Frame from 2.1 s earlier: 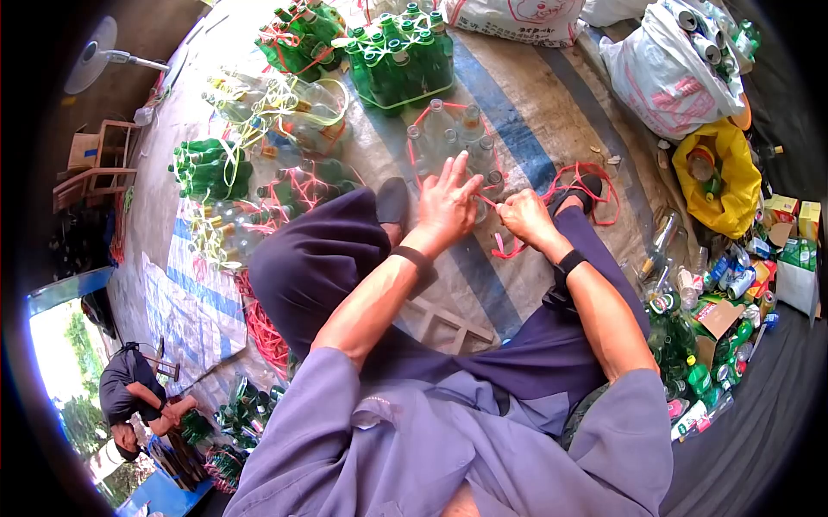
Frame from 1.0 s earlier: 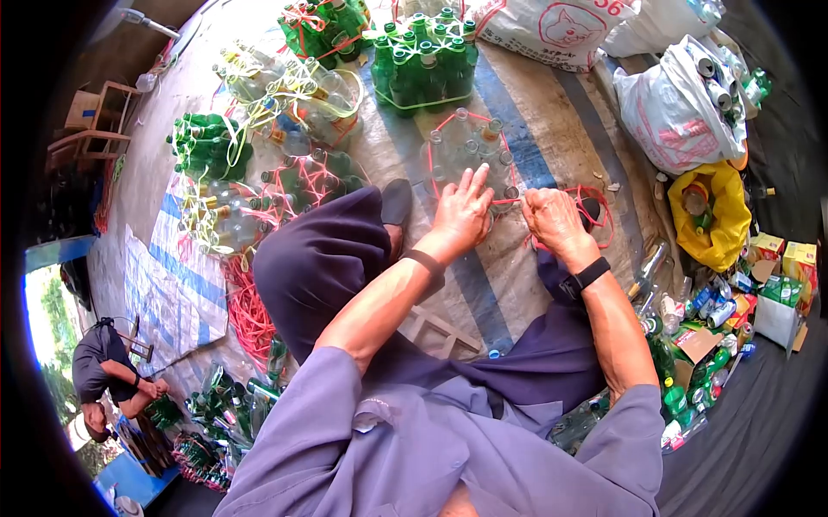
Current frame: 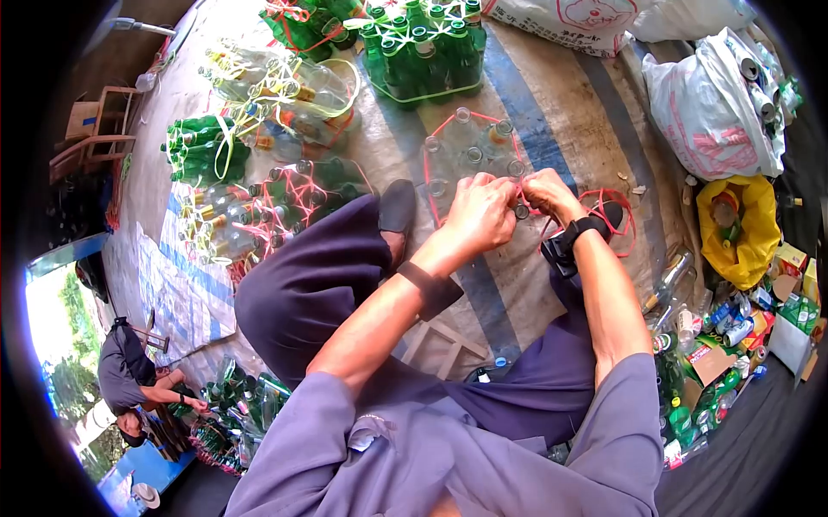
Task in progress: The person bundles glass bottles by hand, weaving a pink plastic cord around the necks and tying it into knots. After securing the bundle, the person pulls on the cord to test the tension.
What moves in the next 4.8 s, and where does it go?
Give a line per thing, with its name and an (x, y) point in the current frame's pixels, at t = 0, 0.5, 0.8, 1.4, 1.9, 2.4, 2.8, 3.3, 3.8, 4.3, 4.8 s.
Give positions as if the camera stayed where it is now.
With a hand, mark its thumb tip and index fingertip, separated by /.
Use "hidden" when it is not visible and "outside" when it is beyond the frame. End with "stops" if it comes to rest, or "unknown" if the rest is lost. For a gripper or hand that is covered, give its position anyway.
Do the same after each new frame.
pink plastic cord: (520, 189) (521, 190) (519, 192) (516, 191) (509, 191) (515, 194) (531, 189) (534, 186) (543, 185) (532, 187) (507, 181)
left hand: (509, 209)/(514, 199) (501, 214)/(505, 209) (503, 207)/(508, 203) (501, 198)/(501, 196) (473, 187)/(473, 183) (471, 200)/(476, 188) (507, 232)/(540, 195) (499, 224)/(529, 192) (497, 223)/(520, 195) stops
right hand: (527, 197)/(527, 201) (521, 191)/(530, 200) (510, 194)/(527, 198) (522, 192)/(519, 197) (523, 199)/(519, 202) (537, 194)/(540, 200) (536, 186)/(534, 187) (555, 170)/(555, 172) (559, 166)/(560, 169) (550, 179)/(551, 175) (507, 153)/(506, 157)

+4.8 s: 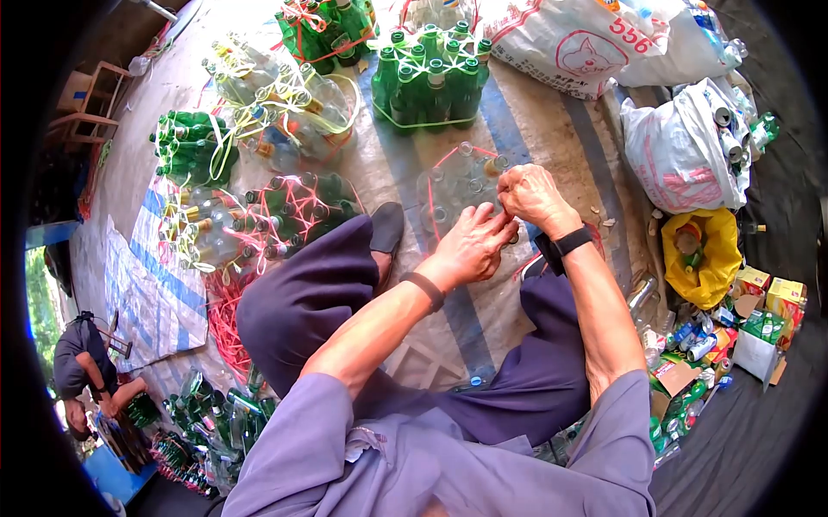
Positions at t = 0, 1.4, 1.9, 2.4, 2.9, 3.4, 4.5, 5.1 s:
pink plastic cord: (505, 211) (506, 186) (503, 186) (506, 187) (494, 191) (494, 189) (501, 189) (505, 192)
left hand: (492, 244)/(516, 219) (500, 224)/(505, 204) (499, 212)/(493, 208) (499, 203)/(503, 198) (470, 190)/(470, 185) (470, 191)/(472, 187) (475, 187)/(474, 177) (467, 242)/(438, 198)
right hand: (507, 186)/(505, 189) (506, 179)/(508, 180) (500, 179)/(506, 184) (500, 178)/(504, 185) (500, 172)/(511, 185) (506, 179)/(514, 190) (523, 184)/(527, 197) (525, 192)/(528, 201)

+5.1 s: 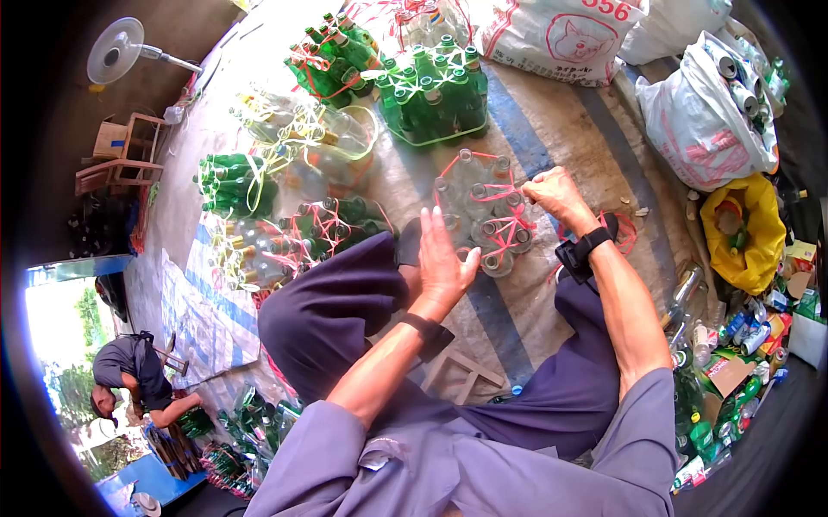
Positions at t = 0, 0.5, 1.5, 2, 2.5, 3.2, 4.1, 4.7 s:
bundle of clear glass bottles: (481, 211) (492, 215) (479, 283) (476, 283) (470, 284) (472, 279) stops
pink plastic cord: (508, 193) (518, 205) (488, 332) (485, 333) (499, 335) (516, 323) (527, 301) (528, 306)
left hand: (476, 246)/(439, 206) (461, 246)/(439, 209) (442, 258)/(437, 238) (437, 261)/(433, 237) (486, 331)/(501, 299) (489, 318)/(502, 291) (507, 319)/(518, 312) (512, 318)/(519, 314)
right hand: (528, 189)/(534, 198) (534, 215)/(538, 215) (490, 354)/(504, 358) (491, 350)/(504, 354) (508, 346)/(514, 349) (526, 322)/(537, 328) (531, 297)/(528, 303) (520, 309)/(528, 313)

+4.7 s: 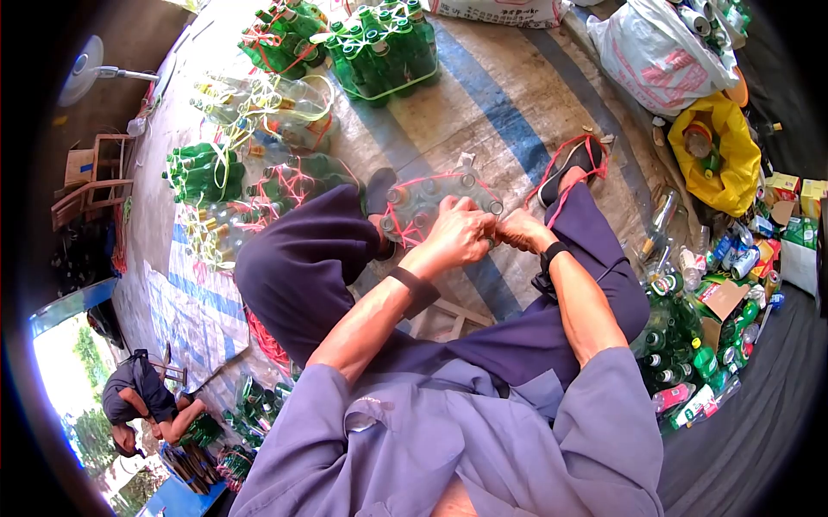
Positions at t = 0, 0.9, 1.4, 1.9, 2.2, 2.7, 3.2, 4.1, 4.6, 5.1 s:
pink plastic cord: (498, 227) (500, 221) (492, 219) (491, 220) (491, 222) (493, 224) (510, 210) (512, 220) (512, 217) (507, 214)
left hand: (483, 240)/(489, 235) (463, 227)/(464, 223) (451, 204)/(447, 201) (455, 201)/(449, 197) (459, 202)/(457, 199) (447, 197)/(451, 195) (468, 224)/(479, 208) (490, 248)/(496, 216) (480, 260)/(499, 227) (475, 248)/(502, 233)
right hand: (492, 234)/(500, 237) (528, 213)/(535, 208) (521, 210)/(526, 215) (528, 214)/(529, 214) (517, 215)/(527, 219) (526, 215)/(527, 214) (539, 191)/(542, 194) (532, 212)/(540, 218) (530, 205)/(536, 211) (521, 197)/(528, 205)

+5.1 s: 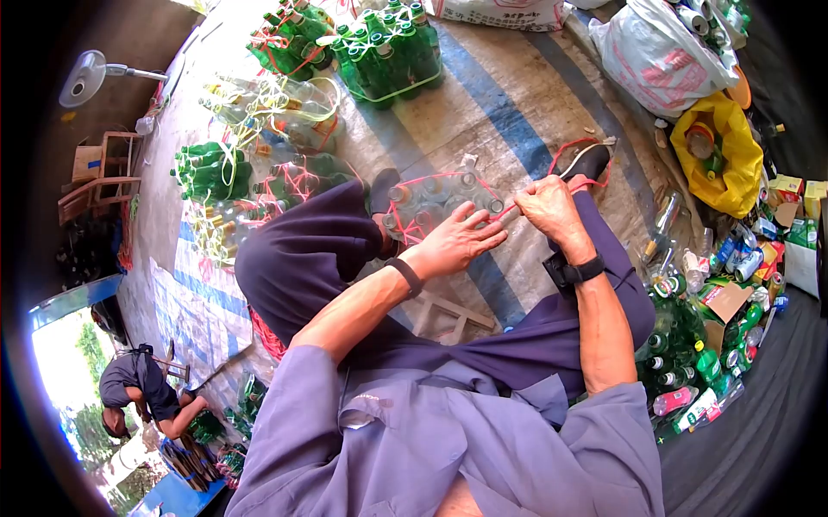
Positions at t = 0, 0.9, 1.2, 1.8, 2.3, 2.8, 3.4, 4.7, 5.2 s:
pink plastic cord: (506, 211) (496, 210) (479, 194) (489, 189) (482, 194) (486, 194) (484, 196) (468, 213) (463, 215)
left hand: (475, 245)/(501, 231) (482, 242)/(492, 233) (483, 242)/(490, 233) (480, 242)/(488, 228) (483, 226)/(478, 213) (484, 213)/(480, 209) (477, 206)/(476, 199) (453, 218)/(448, 214) (452, 220)/(450, 218)
right hand: (520, 194)/(527, 203) (509, 198)/(520, 202) (470, 168)/(473, 169) (486, 173)/(487, 175) (493, 191)/(496, 193) (490, 191)/(484, 191) (497, 193)/(498, 191) (482, 203)/(493, 193) (476, 205)/(488, 191)

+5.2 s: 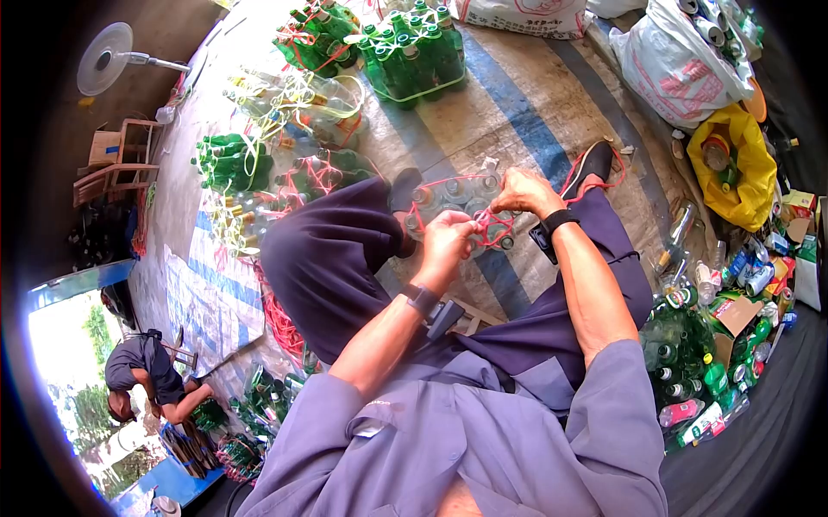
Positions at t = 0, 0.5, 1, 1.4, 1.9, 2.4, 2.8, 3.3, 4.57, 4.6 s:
pink plastic cord: (484, 216) (483, 219) (483, 211) (491, 204) (499, 188) (503, 184) (508, 178) (508, 174) (482, 182) (482, 180)
left hand: (473, 219)/(471, 217) (475, 219)/(471, 217) (468, 211)/(463, 209) (468, 213)/(463, 209) (493, 225)/(497, 197) (497, 227)/(511, 190) (504, 227)/(512, 194) (506, 228)/(508, 193) (491, 227)/(495, 200) (490, 226)/(493, 200)
right hand: (497, 207)/(509, 193) (499, 206)/(508, 195) (504, 200)/(508, 193) (503, 170)/(508, 176) (496, 158)/(504, 169) (496, 168)/(500, 173) (510, 156)/(518, 160) (510, 148)/(515, 153) (474, 158)/(477, 159) (473, 158)/(476, 157)

